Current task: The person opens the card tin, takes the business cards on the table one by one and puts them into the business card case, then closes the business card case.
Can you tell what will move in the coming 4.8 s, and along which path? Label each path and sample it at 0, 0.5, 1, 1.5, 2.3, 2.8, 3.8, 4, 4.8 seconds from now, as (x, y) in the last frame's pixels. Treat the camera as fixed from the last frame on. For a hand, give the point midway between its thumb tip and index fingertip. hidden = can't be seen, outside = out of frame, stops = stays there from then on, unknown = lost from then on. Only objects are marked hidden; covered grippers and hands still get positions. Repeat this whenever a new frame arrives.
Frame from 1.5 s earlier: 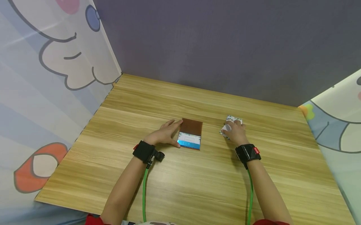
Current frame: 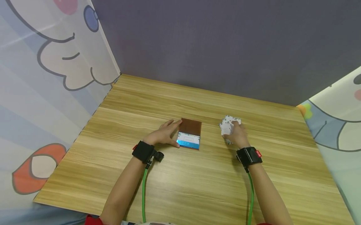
white floral business card: (227, 127) (227, 128) (226, 130) (226, 130) (226, 130) (221, 128) (195, 127) (192, 128) (189, 133)
right hand: (230, 130) (231, 131) (231, 128) (232, 127) (234, 126) (228, 123) (201, 122) (196, 123) (192, 129)

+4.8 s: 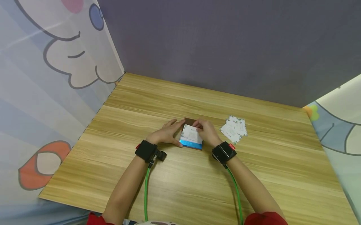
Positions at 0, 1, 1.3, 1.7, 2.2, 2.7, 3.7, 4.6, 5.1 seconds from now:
white floral business card: (231, 132) (231, 132) (231, 132) (231, 132) (231, 132) (231, 132) (229, 132) (229, 131) (220, 128)
right hand: (195, 129) (192, 137) (192, 137) (194, 136) (212, 132) (229, 132) (234, 135) (238, 129) (227, 125)

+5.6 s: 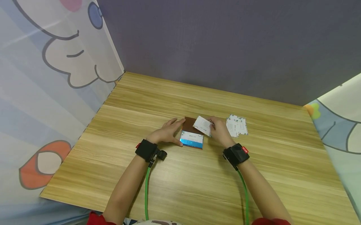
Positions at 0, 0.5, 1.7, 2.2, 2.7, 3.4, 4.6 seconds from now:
white floral business card: (203, 126) (193, 128) (191, 135) stops
right hand: (210, 123) (197, 126) (194, 134) (193, 136) (194, 135) (213, 128) (234, 128)

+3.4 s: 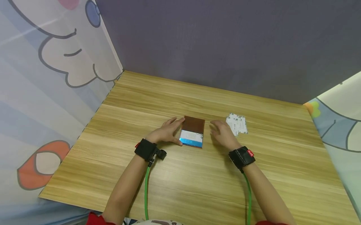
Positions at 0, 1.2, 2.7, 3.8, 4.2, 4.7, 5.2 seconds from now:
white floral business card: (232, 126) (231, 126) (224, 124) (204, 124) (196, 126) (192, 130) (191, 134)
right hand: (212, 127) (233, 127) (231, 121) (210, 121) (201, 123) (197, 127) (194, 132)

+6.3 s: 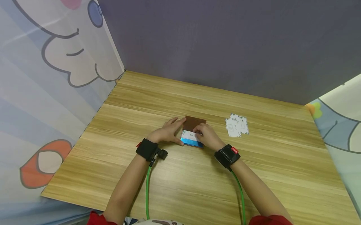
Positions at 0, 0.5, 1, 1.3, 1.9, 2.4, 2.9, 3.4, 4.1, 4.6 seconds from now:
white floral business card: (233, 128) (233, 128) (233, 128) (233, 128) (232, 127) (233, 126) (233, 126) (233, 126) (230, 126) (225, 125)
right hand: (194, 135) (199, 130) (212, 127) (222, 127) (236, 128) (237, 129) (237, 128) (238, 127) (240, 126) (234, 122)

